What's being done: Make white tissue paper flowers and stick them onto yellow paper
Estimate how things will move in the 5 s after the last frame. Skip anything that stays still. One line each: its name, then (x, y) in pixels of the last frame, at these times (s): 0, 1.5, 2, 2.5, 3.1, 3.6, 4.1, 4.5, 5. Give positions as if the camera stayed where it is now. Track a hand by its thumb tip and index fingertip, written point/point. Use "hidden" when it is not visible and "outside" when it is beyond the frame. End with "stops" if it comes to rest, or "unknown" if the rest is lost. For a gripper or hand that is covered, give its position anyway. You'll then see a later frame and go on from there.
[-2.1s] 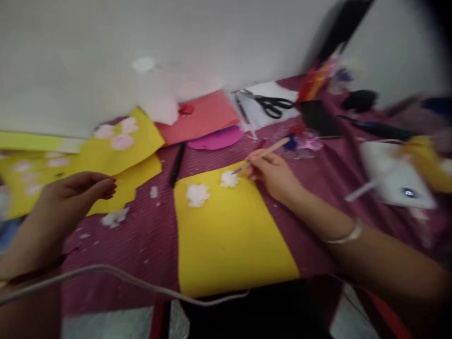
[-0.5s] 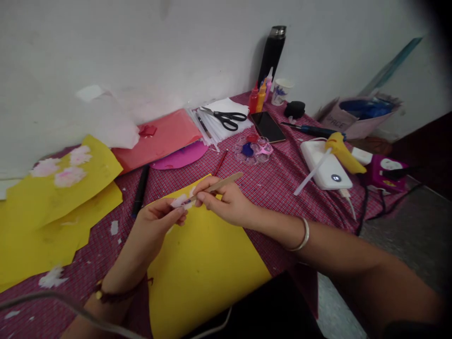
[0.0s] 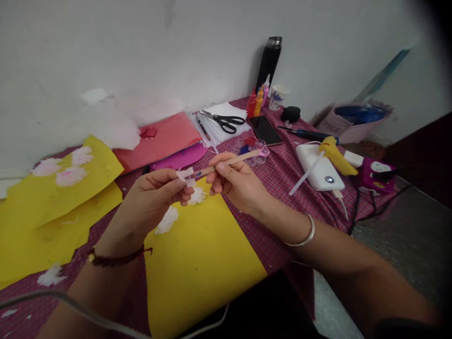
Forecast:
wooden-handled brush: (227, 163) (213, 174) (204, 181) (224, 166) (213, 169) (215, 169) (219, 167) (245, 174) (227, 183)
small white tissue scrap: (185, 176) (196, 193) (194, 199) (198, 196) hidden hidden hidden hidden hidden
small white tissue scrap: hidden hidden hidden (49, 276) (66, 273) (109, 228) (145, 218) (194, 204) (185, 199)
left hand: (187, 180)/(187, 184) (192, 197)/(189, 203) (192, 195)/(190, 201) (55, 223)/(54, 211) (57, 275)/(60, 274) (118, 229)/(114, 224) (133, 214)/(123, 220) (199, 210)/(189, 208) (184, 202)/(183, 200)
right hand: (216, 163)/(212, 164) (195, 186)/(198, 192) (194, 194)/(197, 198) (209, 172)/(210, 177) (202, 178)/(207, 183) (203, 176)/(205, 181) (208, 171)/(207, 176) (222, 187)/(209, 190) (207, 190)/(200, 192)

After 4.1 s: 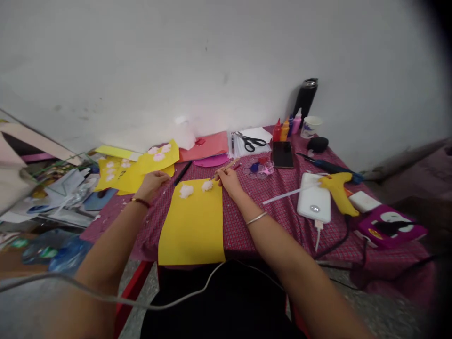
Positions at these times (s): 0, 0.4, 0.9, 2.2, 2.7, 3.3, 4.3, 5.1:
wooden-handled brush: (225, 170) (217, 169) (213, 175) (187, 156) (198, 154) (204, 156) (227, 169) (220, 172)
small white tissue scrap: (177, 182) (194, 178) (193, 177) (163, 159) (179, 163) (182, 165) (208, 184) (208, 185)
left hand: (173, 178)/(169, 179) (194, 182)/(193, 181) (191, 177)/(192, 177) (157, 156)/(165, 165) (177, 162)/(175, 175) (181, 162)/(181, 177) (205, 186)/(207, 185) (206, 184)/(205, 187)
right hand: (217, 170)/(215, 173) (200, 169)/(199, 172) (201, 174)/(200, 175) (170, 156)/(178, 158) (183, 153)/(189, 160) (196, 154)/(197, 158) (219, 170)/(217, 173) (210, 178)/(210, 181)

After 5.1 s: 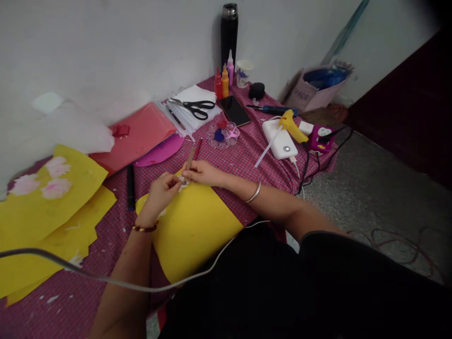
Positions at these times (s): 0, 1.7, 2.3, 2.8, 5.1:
wooden-handled brush: (189, 161) (203, 167) hidden hidden (199, 164)
white tissue sheet: hidden (72, 135) (78, 134) (109, 118) hidden
left hand: (180, 183)/(180, 187) outside (83, 135)/(80, 139) (68, 105)/(48, 91) (234, 286)/(245, 269)
right hand: (182, 174)/(183, 177) (200, 158)/(194, 160) (170, 159)/(162, 151) (114, 116)/(112, 120) (220, 299)/(186, 285)

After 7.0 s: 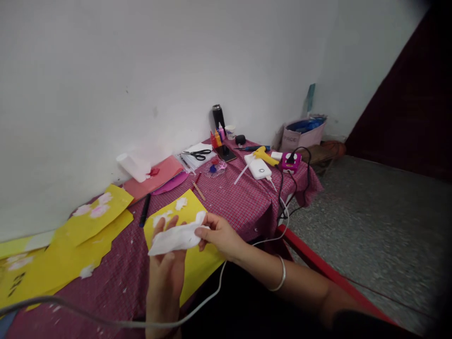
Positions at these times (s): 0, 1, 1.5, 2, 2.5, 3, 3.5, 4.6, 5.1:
white tissue sheet: (178, 237) (187, 231) (180, 230) (149, 219) (161, 214) (160, 222) (150, 214) (169, 227) (174, 223)
left hand: (172, 241)/(171, 224) (201, 251)/(197, 240) (166, 217)/(168, 202) (129, 210)/(132, 210) (154, 207)/(153, 208) (148, 212)/(152, 217) (148, 231)/(143, 223) (171, 212)/(169, 216) (173, 210)/(171, 214)
right hand: (194, 230)/(200, 229) (188, 209)/(191, 208) (165, 214)/(170, 213) (161, 201)/(162, 204) (169, 195)/(172, 202) (180, 201)/(176, 206) (160, 216)/(162, 219) (169, 211)/(170, 210) (171, 210)/(175, 211)

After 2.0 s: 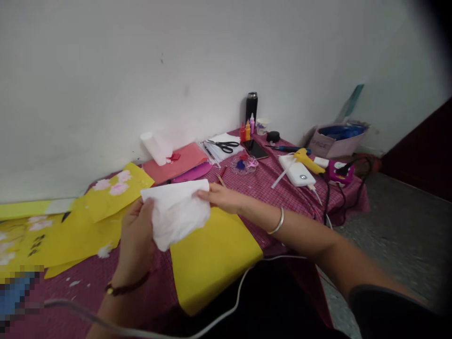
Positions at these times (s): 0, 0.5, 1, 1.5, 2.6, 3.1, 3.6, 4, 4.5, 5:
white tissue sheet: (178, 212) (190, 208) (187, 217) (180, 207) (202, 227) (204, 222) (205, 229) (198, 235) (203, 246) (214, 268)
left hand: (159, 199)/(160, 198) (183, 199)/(179, 199) (175, 204)/(176, 208) (176, 226)/(172, 217) (204, 209)/(201, 214) (203, 207)/(201, 210) (204, 208)/(203, 217) (184, 235)/(182, 241) (165, 270)/(165, 271) (207, 235)/(201, 246)
right hand: (193, 194)/(193, 197) (202, 188)/(201, 196) (209, 196)/(205, 201) (193, 213)/(194, 215) (201, 208)/(202, 206) (201, 205)/(205, 207) (200, 212)/(205, 214) (213, 213)/(217, 215) (230, 218)/(233, 218) (231, 234)/(232, 234)

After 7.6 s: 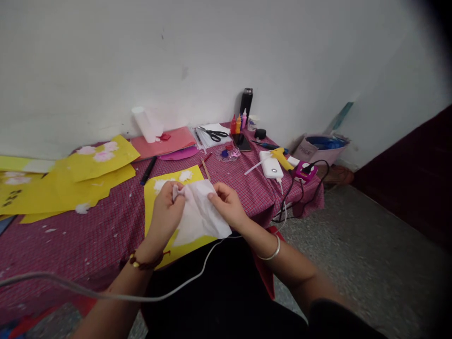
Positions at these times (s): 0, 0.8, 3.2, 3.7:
white tissue sheet: (199, 211) (191, 202) (200, 204) (199, 229)
thin white tissue layer: hidden (184, 224) (91, 229) (91, 229)
left hand: (183, 197)/(184, 192) (173, 190)/(169, 194) unknown
right hand: (207, 195)/(213, 198) (217, 186)/(217, 187) (213, 185)/(217, 188) (204, 201)/(206, 202)

